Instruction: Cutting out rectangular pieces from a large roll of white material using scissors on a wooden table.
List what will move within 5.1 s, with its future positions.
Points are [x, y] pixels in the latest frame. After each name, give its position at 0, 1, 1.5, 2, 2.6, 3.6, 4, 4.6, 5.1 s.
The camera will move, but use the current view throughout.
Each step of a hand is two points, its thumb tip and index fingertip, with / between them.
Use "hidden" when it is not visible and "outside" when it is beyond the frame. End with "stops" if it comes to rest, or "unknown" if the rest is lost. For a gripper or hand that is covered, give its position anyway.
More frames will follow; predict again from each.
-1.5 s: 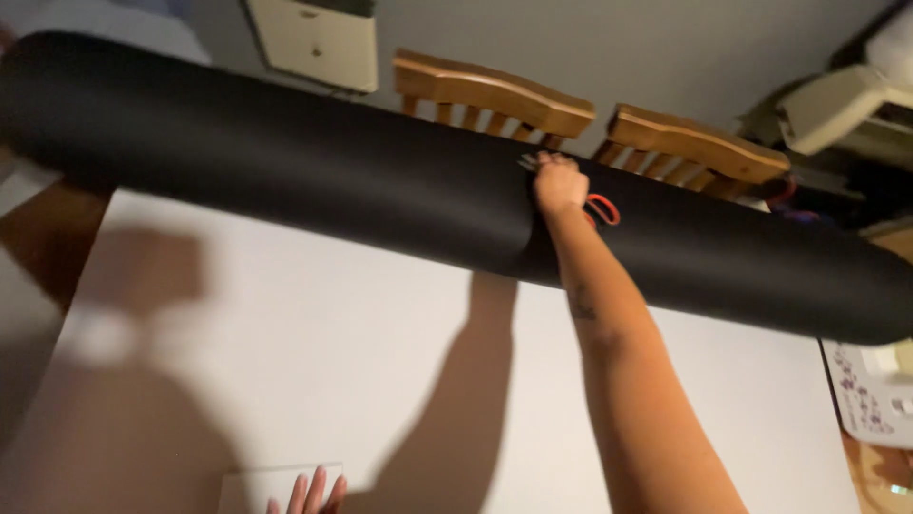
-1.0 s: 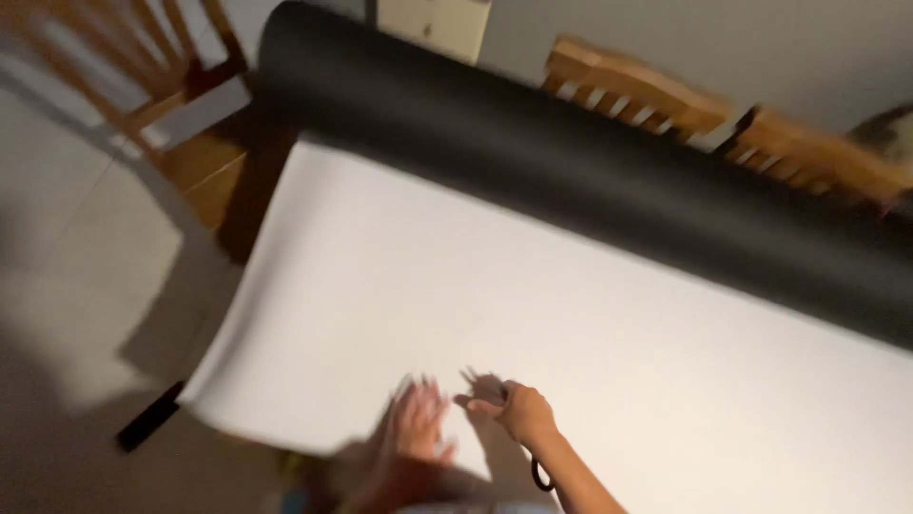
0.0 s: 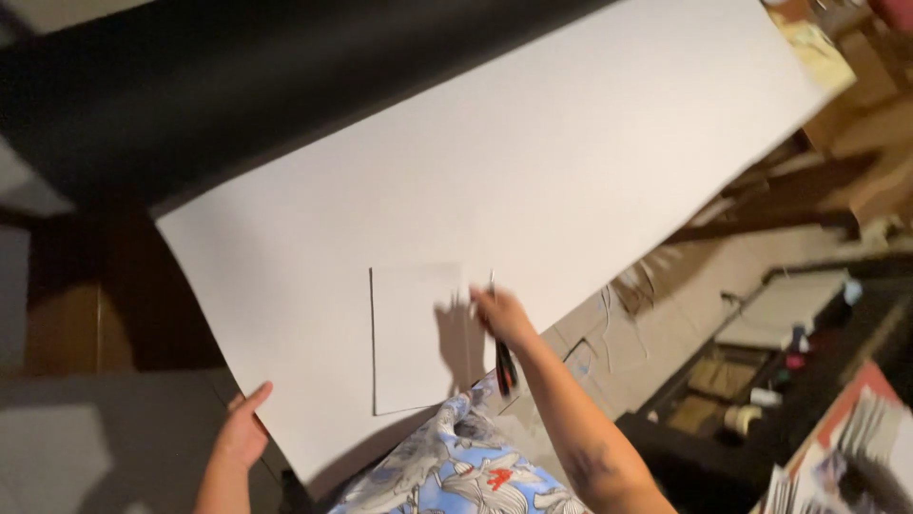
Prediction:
scissors with black and red handles: [499, 340] [363, 370] [371, 352] [294, 428] [359, 452] outside [291, 495] [239, 455] [198, 424]
small white rectangular template card: [419, 337] [412, 316] [415, 312] [321, 363] [328, 357] [337, 381] stops
large roll of white material with black backing: [478, 200] [420, 184] [454, 182] [438, 195] [413, 208] [400, 223] [395, 235] [412, 228] [401, 239]
left hand: [271, 385]/[271, 378] [273, 357]/[284, 349] [269, 363]/[282, 367] [275, 361]/[295, 367] [282, 351]/[293, 354] [262, 338]/[277, 344] [242, 329]/[266, 331] [252, 330]/[271, 331] [250, 329]/[261, 336]
right hand: [472, 288]/[483, 315] [368, 371]/[374, 369] [383, 360]/[380, 359] [307, 430]/[307, 437] [336, 441]/[339, 457] [346, 511]/[329, 505] outside outside [166, 457]/[174, 452]

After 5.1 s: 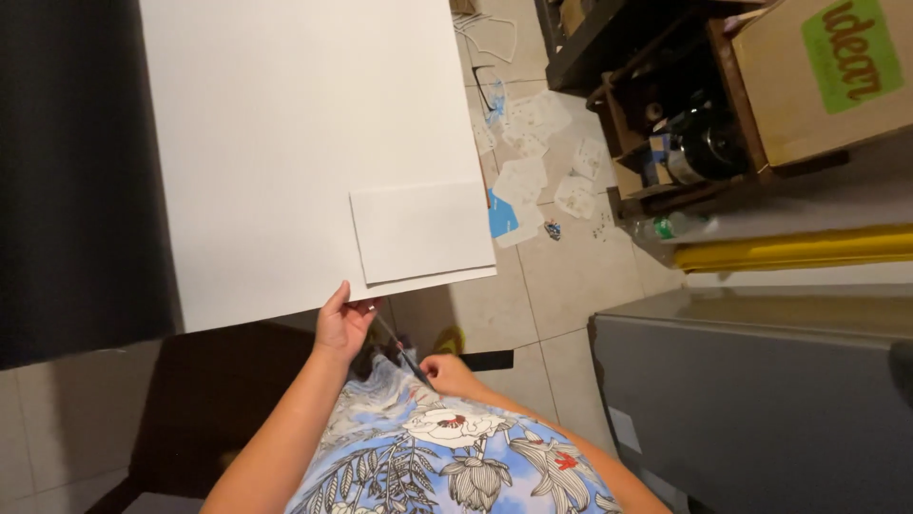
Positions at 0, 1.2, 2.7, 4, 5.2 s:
scissors with black and red handles: [405, 354] [368, 319] [360, 286] [356, 262] [353, 239]
large roll of white material with black backing: [314, 143] [312, 155] [296, 130] [290, 128] [289, 127]
left hand: [347, 282]/[356, 280] [351, 277]/[353, 286] [351, 279]/[348, 299] [354, 295]/[352, 304] [356, 296]/[355, 294]
right hand: [420, 380]/[418, 376] [354, 347]/[361, 367] [352, 315]/[353, 334] [338, 285]/[351, 309] [332, 255]/[347, 279]

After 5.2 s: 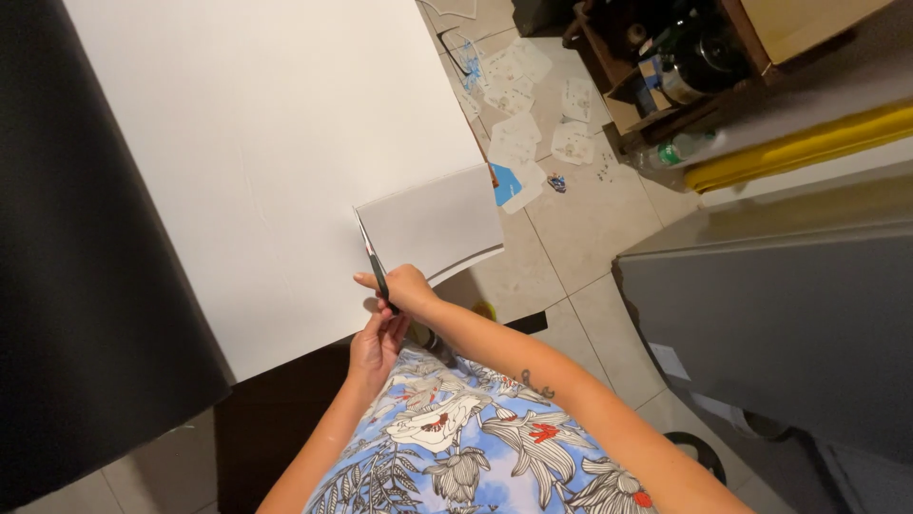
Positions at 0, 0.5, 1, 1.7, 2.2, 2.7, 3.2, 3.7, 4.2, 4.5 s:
scissors with black and red handles: [372, 257] [368, 248] [366, 251] [362, 236] [357, 221] [351, 212] [353, 212] [422, 209] [380, 111] [355, 83]
small white rectangular template card: [429, 226] [429, 226] [429, 226] [429, 226] [429, 226] [429, 226] [429, 226] [433, 237] [404, 161] [387, 134]
large roll of white material with black backing: [278, 160] [276, 160] [274, 159] [289, 155] [288, 150] [288, 150] [286, 148] [286, 141] [269, 97] [269, 97]
left hand: [388, 310]/[387, 308] [380, 303]/[389, 301] [426, 306]/[423, 305] [413, 299]/[410, 303] [417, 291]/[409, 298] [418, 294]/[411, 297] [418, 299]/[407, 299] [411, 297]/[408, 294] [419, 303]/[419, 317] [403, 263]/[403, 285]
right hand: [356, 279]/[377, 297] [352, 269]/[376, 289] [346, 269]/[370, 290] [345, 261]/[368, 282] [337, 237]/[365, 262] [328, 221]/[354, 252] [334, 232]/[360, 251] [455, 210]/[441, 192] [405, 118]/[399, 112] [387, 84]/[376, 84]

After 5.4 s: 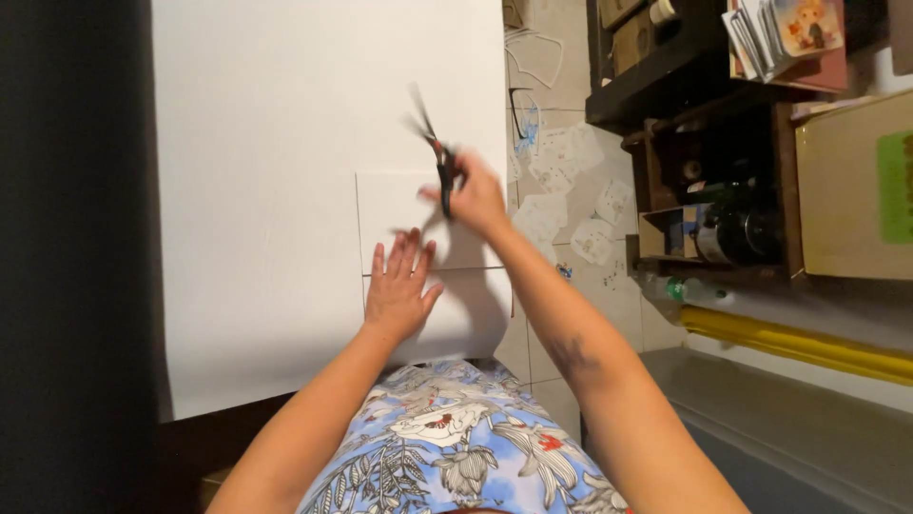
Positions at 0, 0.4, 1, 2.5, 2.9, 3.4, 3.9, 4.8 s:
scissors with black and red handles: [439, 153] [395, 311] [369, 299] [365, 267] [362, 252] [364, 238] [368, 235] [358, 213]
left hand: [442, 286]/[432, 244] [371, 303]/[337, 269] [352, 298]/[337, 270] [361, 308]/[343, 279] [359, 306]/[345, 278] [356, 307]/[346, 277] [376, 311]/[367, 289] [382, 315]/[375, 271]
right hand: [422, 192]/[446, 172] [384, 315]/[388, 356] [343, 313]/[355, 343] [346, 287]/[357, 313] [334, 265]/[351, 295] [335, 247]/[351, 279] [343, 243]/[359, 274] [328, 223]/[346, 262]

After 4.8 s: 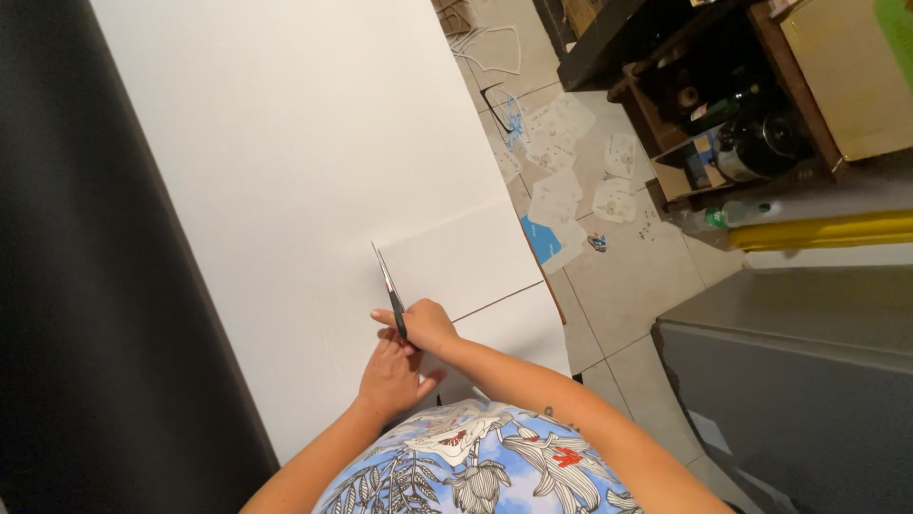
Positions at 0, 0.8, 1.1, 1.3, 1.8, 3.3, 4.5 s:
scissors with black and red handles: [392, 296] [382, 270] [376, 257] [378, 261] [369, 246] [353, 210] [334, 169]
left hand: [446, 374]/[425, 335] [444, 373]/[426, 322] [443, 371]/[427, 320] [443, 370]/[427, 319] [443, 369]/[425, 319] [419, 313]/[412, 287] [416, 315]/[414, 278]
right hand: [371, 316]/[398, 340] [361, 291]/[395, 323] [357, 282]/[389, 308] [361, 283]/[394, 300] [350, 266]/[381, 288] [325, 230]/[361, 259] [305, 183]/[342, 209]

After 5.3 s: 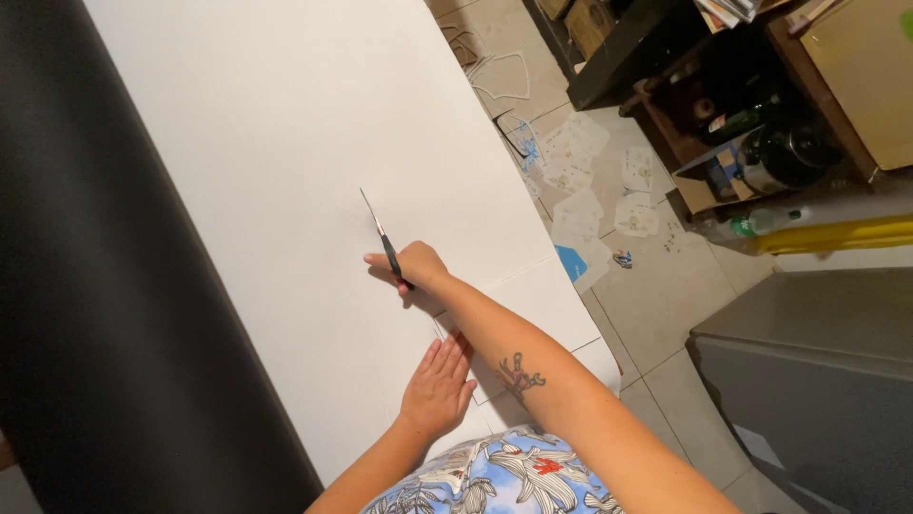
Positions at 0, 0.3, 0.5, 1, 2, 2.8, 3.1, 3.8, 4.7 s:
scissors with black and red handles: [385, 240] [379, 228] [374, 222] [366, 211] [362, 194] [349, 172] [338, 155] [329, 141] [323, 129]
right hand: [368, 261]/[398, 278] [354, 242]/[381, 260] [348, 240]/[385, 260] [339, 228]/[375, 241] [344, 218]/[380, 230] [327, 192]/[357, 207] [314, 173]/[348, 189] [307, 160]/[334, 173] [305, 150]/[334, 160]

